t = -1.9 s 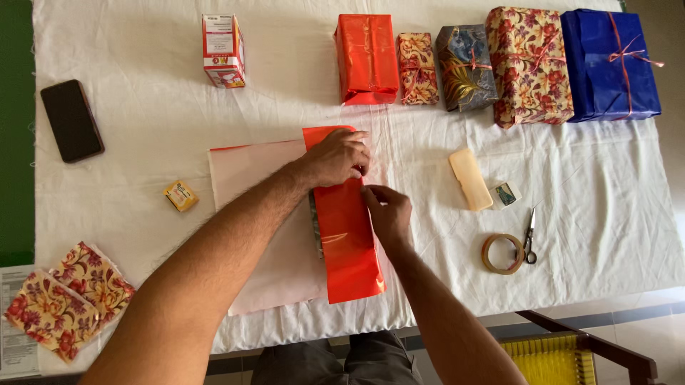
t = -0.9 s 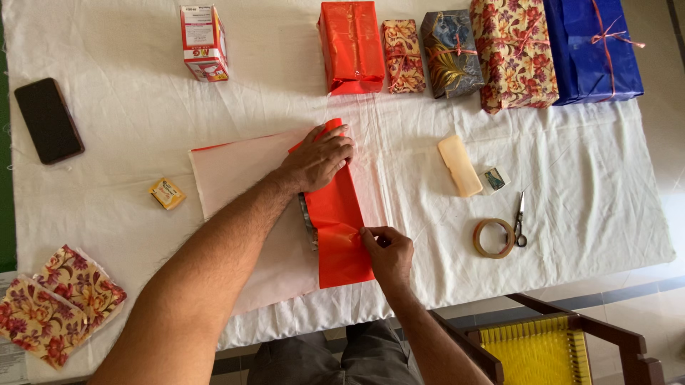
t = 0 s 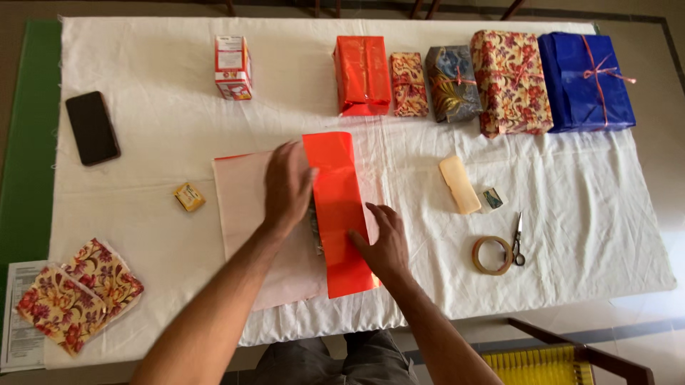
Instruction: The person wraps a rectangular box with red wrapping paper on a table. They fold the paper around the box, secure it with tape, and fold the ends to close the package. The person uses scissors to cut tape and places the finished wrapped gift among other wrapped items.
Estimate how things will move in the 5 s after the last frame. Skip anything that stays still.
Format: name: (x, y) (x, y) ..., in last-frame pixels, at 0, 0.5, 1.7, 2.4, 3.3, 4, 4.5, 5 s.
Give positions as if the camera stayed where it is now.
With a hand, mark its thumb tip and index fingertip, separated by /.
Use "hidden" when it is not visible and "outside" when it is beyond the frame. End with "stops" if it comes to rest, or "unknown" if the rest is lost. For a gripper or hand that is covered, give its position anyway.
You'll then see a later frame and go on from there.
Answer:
red wrapping paper sheet: (312, 221) (304, 227) (338, 215) (334, 220) (333, 218) (333, 220) (330, 206) (334, 203)
left hand: (314, 170)/(295, 142) (244, 232)/(228, 230) (349, 203)/(342, 201) (333, 189)/(329, 160) (317, 213)/(317, 198) (338, 260)/(333, 199) (305, 234)/(337, 188) (305, 232)/(341, 187)
right hand: (352, 233)/(369, 205) (337, 255)/(333, 225) (341, 237)/(338, 213) (337, 267)/(333, 251) (348, 223)/(355, 222) (388, 189)/(391, 179) (401, 170)/(397, 165) (419, 170)/(418, 159)

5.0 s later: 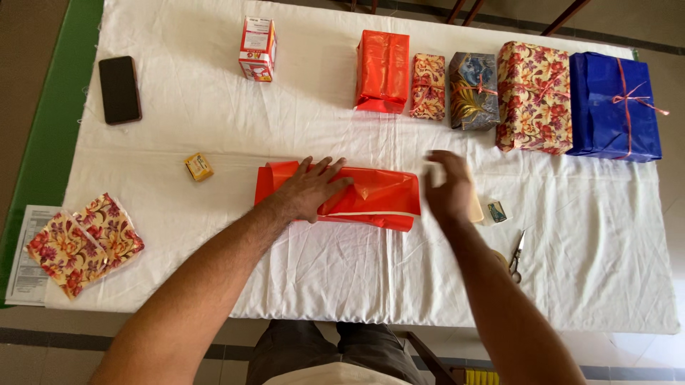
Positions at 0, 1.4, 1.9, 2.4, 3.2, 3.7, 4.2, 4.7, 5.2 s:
red wrapping paper sheet: (340, 194) (342, 196) (342, 194) (341, 194) (340, 193) (351, 190) (370, 187) stops
beige plastic case: (473, 199) (473, 199) (473, 199) (473, 199) (473, 199) (473, 199) (472, 189) (378, 182) (381, 179)
left hand: (309, 219)/(350, 179) (252, 157)/(248, 160) (328, 212)/(330, 204) (320, 217)/(317, 219) (300, 218)/(301, 216) (312, 215)/(312, 213) (332, 208)/(333, 206) (333, 210)/(336, 205) (374, 227)/(373, 210)
right hand: (430, 170)/(430, 159) (354, 222)/(357, 204) (358, 219)/(351, 209) (355, 223)/(352, 217) (377, 224)/(369, 217) (389, 222)/(379, 215) (464, 208)/(486, 193) (367, 204)/(387, 186) (418, 226)/(439, 220)

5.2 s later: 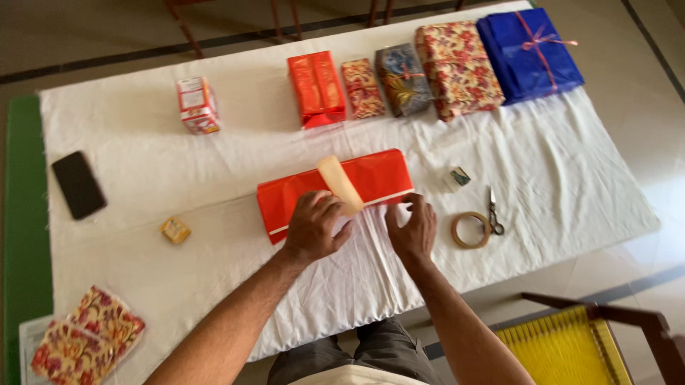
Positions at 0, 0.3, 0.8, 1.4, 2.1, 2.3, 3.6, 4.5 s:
roll of clear tape: (470, 230) (465, 225) (489, 215) (515, 149) (463, 164) (466, 198) (548, 183) (545, 186)
black-handled scissors: (493, 213) (493, 213) (493, 213) (493, 213) (493, 213) (493, 213) hidden (506, 204)
left hand: (348, 221)/(342, 207) (414, 213)/(412, 202) (462, 201)/(453, 198) (486, 169)/(480, 150) (474, 173)/(470, 134) (487, 165)/(477, 152) (554, 148)/(568, 110) (536, 156)/(545, 125)
right hand: (388, 209)/(405, 198) (439, 231)/(455, 223) (463, 233)/(468, 227) (518, 159)/(512, 140) (489, 139)/(482, 136) (504, 141)/(498, 140) (526, 193)/(545, 122) (488, 224)/(494, 220)

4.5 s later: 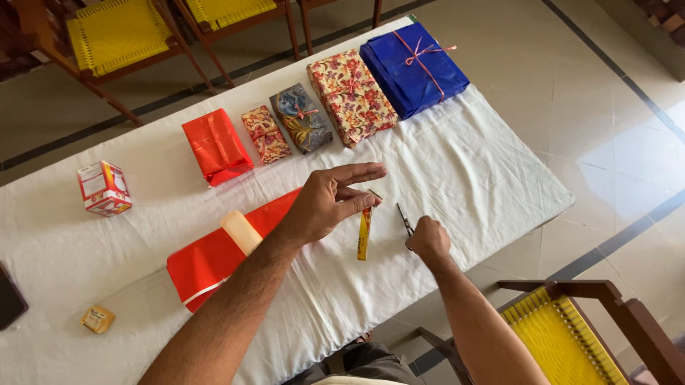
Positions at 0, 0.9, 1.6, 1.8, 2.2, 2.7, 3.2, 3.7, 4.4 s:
roll of clear tape: (364, 233) (281, 229) (276, 233) (297, 217) (319, 227) (335, 225) (342, 216) (366, 255) (334, 259)
black-handled scissors: (408, 226) (357, 212) (362, 217) (384, 219) (389, 231) stops
left hand: (371, 198)/(377, 165) (291, 194)/(304, 156) (292, 209)/(303, 157) (300, 192)/(299, 142) (319, 202)/(315, 159) (338, 201)/(337, 156) (334, 204)/(292, 146) (315, 242)/(289, 187) (273, 296)/(241, 242)
right hand: (414, 242)/(420, 235) (369, 242)/(359, 226) (371, 239)/(371, 229) (382, 235)/(389, 228) (391, 244)/(397, 242) (347, 205)/(346, 192) (362, 207)/(364, 192) (375, 251)/(381, 241) (273, 240)/(270, 238)

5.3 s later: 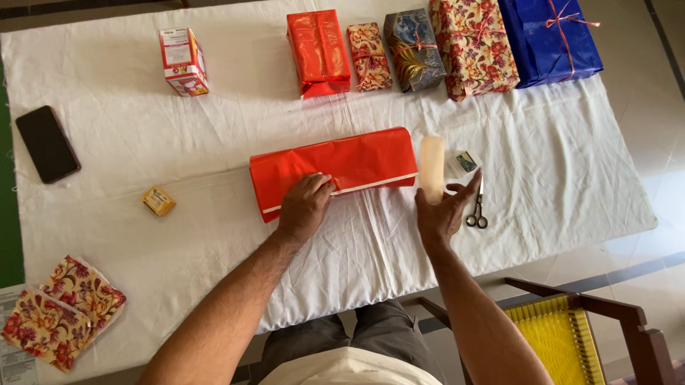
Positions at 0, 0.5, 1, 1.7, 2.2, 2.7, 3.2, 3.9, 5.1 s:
left hand: (329, 196)/(330, 184) (330, 183)/(331, 178) (327, 161)/(321, 158) (333, 160)/(326, 146) (342, 181)/(328, 148) (340, 178)/(332, 150) (331, 141)/(326, 146) (330, 147)/(325, 150) (324, 148)/(331, 144)
right hand: (422, 196)/(483, 173) (401, 184)/(462, 151) (390, 161)/(393, 136) (349, 154)/(349, 106) (349, 144)/(344, 106) (355, 150)/(341, 117) (352, 150)/(345, 120) (348, 143)/(348, 142) (342, 167)/(364, 138)

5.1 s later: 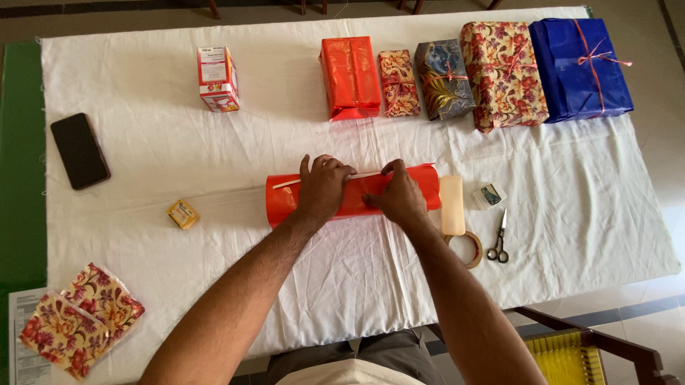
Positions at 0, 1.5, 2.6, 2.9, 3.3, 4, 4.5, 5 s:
red wrapping paper sheet: (353, 194) (355, 189) (391, 210) (390, 208) (387, 211) (410, 182) (386, 181) (390, 204)
dark Rose Petal box: hidden (349, 171) (388, 201) (387, 198) (382, 195) (417, 176) (387, 173) (376, 200)
left hand: (344, 177)/(351, 173) (357, 231)/(350, 183) (383, 237)/(364, 180) (382, 235)/(361, 178) (380, 235)/(364, 184) (383, 220)/(379, 181) (384, 215)/(352, 160) (374, 238)/(368, 180)
right hand: (361, 198)/(386, 171) (381, 230)/(397, 188) (405, 232)/(415, 174) (405, 229)/(416, 168) (406, 226)/(406, 181) (395, 212)/(435, 185) (392, 247)/(390, 203) (394, 220)/(403, 175)

